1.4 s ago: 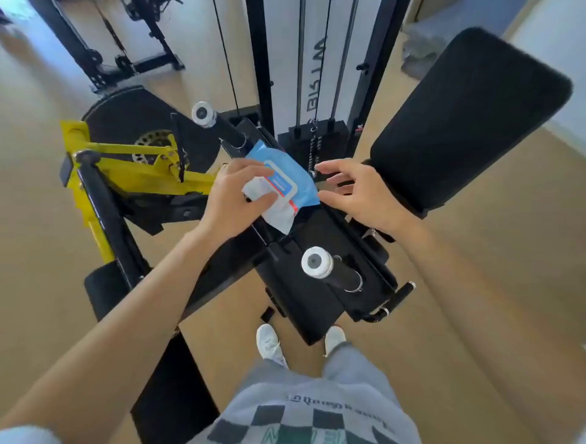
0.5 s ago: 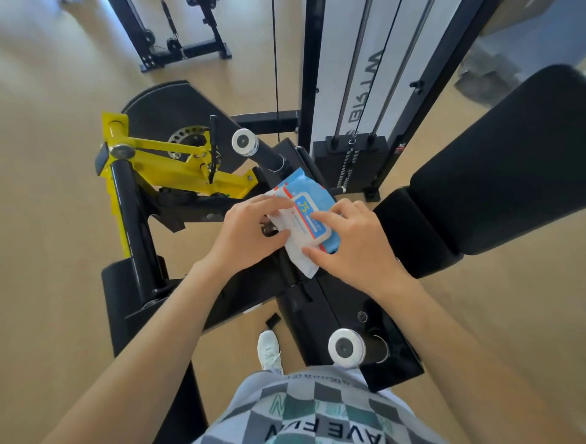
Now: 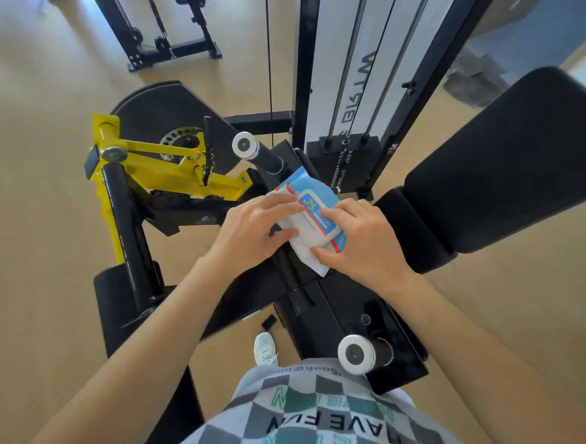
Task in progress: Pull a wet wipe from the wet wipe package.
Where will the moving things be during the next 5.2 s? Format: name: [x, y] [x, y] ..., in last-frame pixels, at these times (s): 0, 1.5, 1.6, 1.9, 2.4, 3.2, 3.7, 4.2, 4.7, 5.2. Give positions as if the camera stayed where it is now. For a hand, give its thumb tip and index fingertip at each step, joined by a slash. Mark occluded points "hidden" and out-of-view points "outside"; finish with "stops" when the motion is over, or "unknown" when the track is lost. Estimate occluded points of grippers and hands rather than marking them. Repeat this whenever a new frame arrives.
blue and white wet wipe package: [309, 218] [314, 224] [315, 224] [313, 223] [304, 227] stops
left hand: [294, 228]/[297, 204] [321, 233]/[311, 226] [319, 234]/[312, 231] [302, 220]/[294, 221] [269, 203]/[264, 202] [305, 230]/[289, 206] [307, 234]/[287, 208] stops
right hand: [315, 246]/[328, 213] [322, 233]/[324, 214] [322, 237]/[324, 215] [321, 235]/[320, 211] [316, 235]/[298, 214] [309, 225]/[304, 214] [307, 224]/[307, 221] [300, 222]/[302, 219] [314, 204]/[315, 208] [305, 214]/[309, 214]

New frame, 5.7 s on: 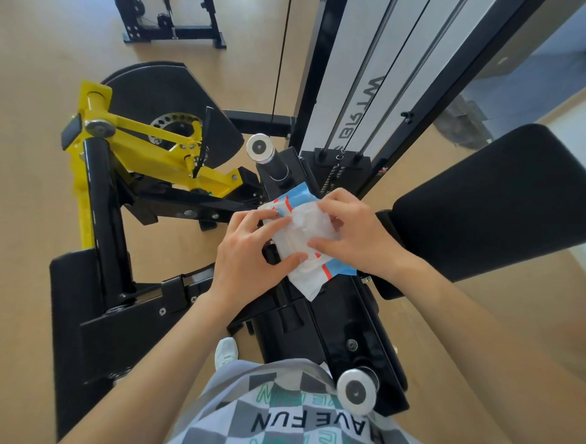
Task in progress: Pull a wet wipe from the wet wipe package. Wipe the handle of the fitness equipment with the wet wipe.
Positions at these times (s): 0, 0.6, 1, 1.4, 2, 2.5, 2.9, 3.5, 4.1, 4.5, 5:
blue and white wet wipe package: [307, 249] [311, 242] [316, 240] [314, 238] [309, 236] stops
white wet wipe: [309, 225] [331, 209] [322, 209] [386, 164] [383, 200] [348, 211] [355, 209] [317, 209] [306, 229] [300, 212] [278, 169]
left hand: [303, 252]/[285, 218] [307, 249]/[290, 218] [314, 238]/[299, 213] [310, 243]/[298, 214] [309, 259]/[314, 246] [302, 232]/[309, 231] [300, 237]/[302, 221] [288, 233]/[280, 224] [305, 239]/[315, 215] [272, 215]/[265, 190] [263, 176]/[262, 178]
right hand: [308, 240]/[311, 217] [334, 201]/[342, 193] [317, 209]/[318, 206] [409, 148]/[412, 135] [381, 203]/[375, 194] [355, 209]/[345, 202] [355, 207]/[344, 197] [351, 178]/[346, 181] [324, 195]/[301, 208] [315, 208]/[304, 203] [299, 158]/[300, 150]

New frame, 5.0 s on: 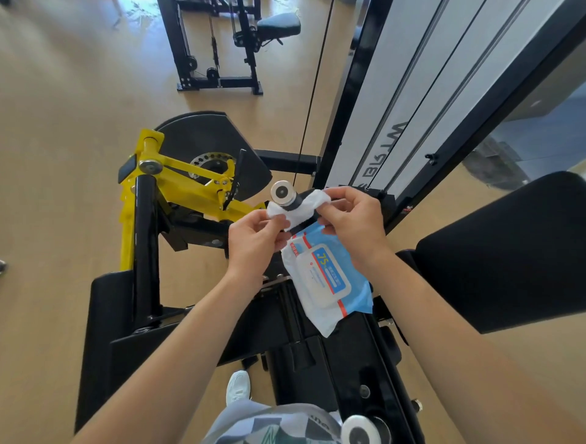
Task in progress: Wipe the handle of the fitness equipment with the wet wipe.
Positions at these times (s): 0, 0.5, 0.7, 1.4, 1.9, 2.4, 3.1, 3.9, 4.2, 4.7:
white wet wipe: [299, 210] [297, 213] [296, 212] [297, 213] [287, 207] [301, 216] [326, 264] outside [368, 441] outside
left hand: [284, 216]/[284, 217] [287, 213]/[292, 209] [283, 210]/[286, 204] [287, 211]/[287, 203] [277, 205]/[276, 187] [291, 215]/[301, 207] [308, 260]/[312, 253] outside/[353, 410] [345, 424]/[367, 418] outside
right hand: [318, 201]/[320, 194] [306, 197]/[307, 195] [304, 195]/[305, 192] [301, 213]/[294, 194] [292, 203]/[288, 180] [305, 215]/[293, 197] [336, 269]/[341, 264] outside outside/[379, 409] outside/[388, 427]

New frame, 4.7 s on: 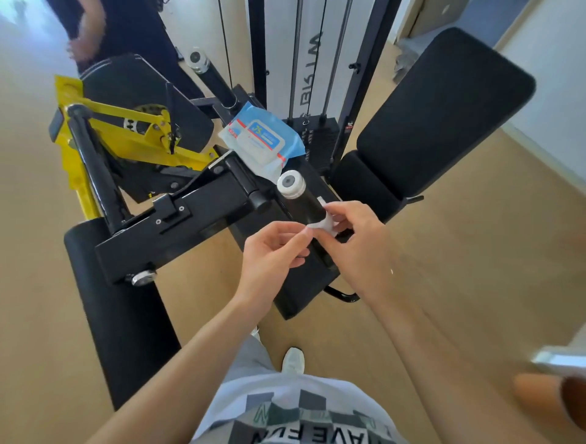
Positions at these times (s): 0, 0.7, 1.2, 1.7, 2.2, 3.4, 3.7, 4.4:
white wet wipe: [322, 222] [321, 225] [304, 204] [302, 203] [326, 240] [361, 211] [340, 196] [336, 208]
left hand: [308, 231]/[307, 230] [305, 227]/[306, 220] [284, 204]/[291, 193] [279, 194]/[283, 185] [310, 238]/[313, 234] [358, 240]/[351, 225] [357, 241]/[349, 229] [357, 233]/[338, 222]
right hand: [313, 228]/[325, 205] [335, 224]/[328, 205] [316, 208]/[309, 182] [311, 206]/[304, 177] [336, 240]/[333, 232] [376, 245]/[359, 216] [360, 210]/[339, 197] [370, 222]/[355, 214]

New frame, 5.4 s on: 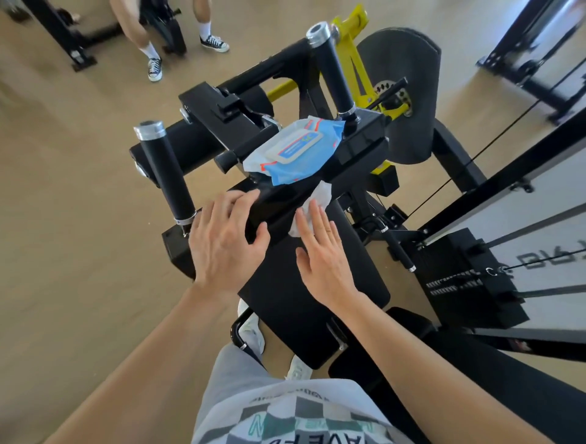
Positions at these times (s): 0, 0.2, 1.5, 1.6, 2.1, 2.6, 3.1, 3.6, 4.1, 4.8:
white wet wipe: [316, 201] [342, 178] [366, 183] [353, 192] [377, 177] [323, 217] [313, 228] [279, 255] [219, 295] [214, 300]
left hand: [257, 219]/[249, 191] [284, 198]/[276, 158] [288, 189]/[283, 161] [289, 189]/[282, 161] [290, 189]/[282, 161] [279, 201]/[275, 164] [210, 244]/[218, 223] [183, 258]/[180, 242] [186, 260]/[184, 244] [186, 300]/[175, 278]
right hand: [303, 249]/[304, 209] [327, 224]/[330, 184] [399, 173]/[360, 173] [384, 181]/[346, 181] [423, 169]/[375, 170] [355, 202]/[318, 205] [342, 212]/[308, 217] [309, 235]/[276, 248] [253, 266]/[218, 285] [231, 290]/[215, 296]

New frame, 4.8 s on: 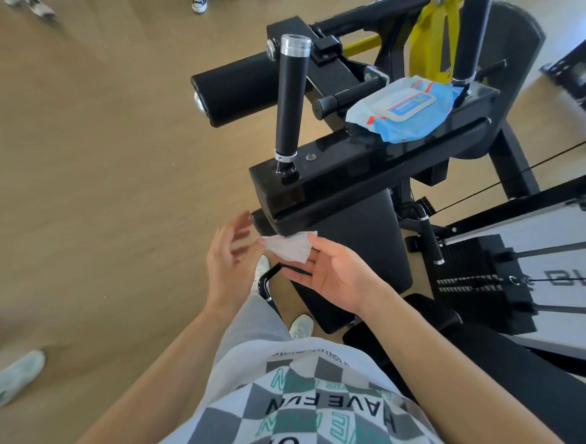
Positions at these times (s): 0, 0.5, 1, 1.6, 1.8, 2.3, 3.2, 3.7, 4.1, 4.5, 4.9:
white wet wipe: [288, 245] [246, 228] [269, 228] [265, 221] [272, 226] [264, 214] [422, 201] [475, 140] [486, 143] [477, 151] [478, 137]
left hand: [261, 239]/[255, 215] [235, 223]/[239, 220] [271, 242]/[276, 222] [265, 225]/[278, 210] [266, 232]/[277, 214] [271, 221]/[283, 215] [406, 194]/[414, 171] [431, 151]/[447, 109] [424, 152]/[435, 120] stops
right hand: [308, 239]/[288, 242] [327, 237]/[322, 223] [319, 252]/[322, 209] [319, 216]/[377, 176] [320, 216]/[377, 176] [330, 219]/[377, 177] [432, 208]/[429, 198] [448, 156]/[465, 141] [526, 122]/[479, 126] [523, 129]/[473, 137] [509, 114]/[458, 125]

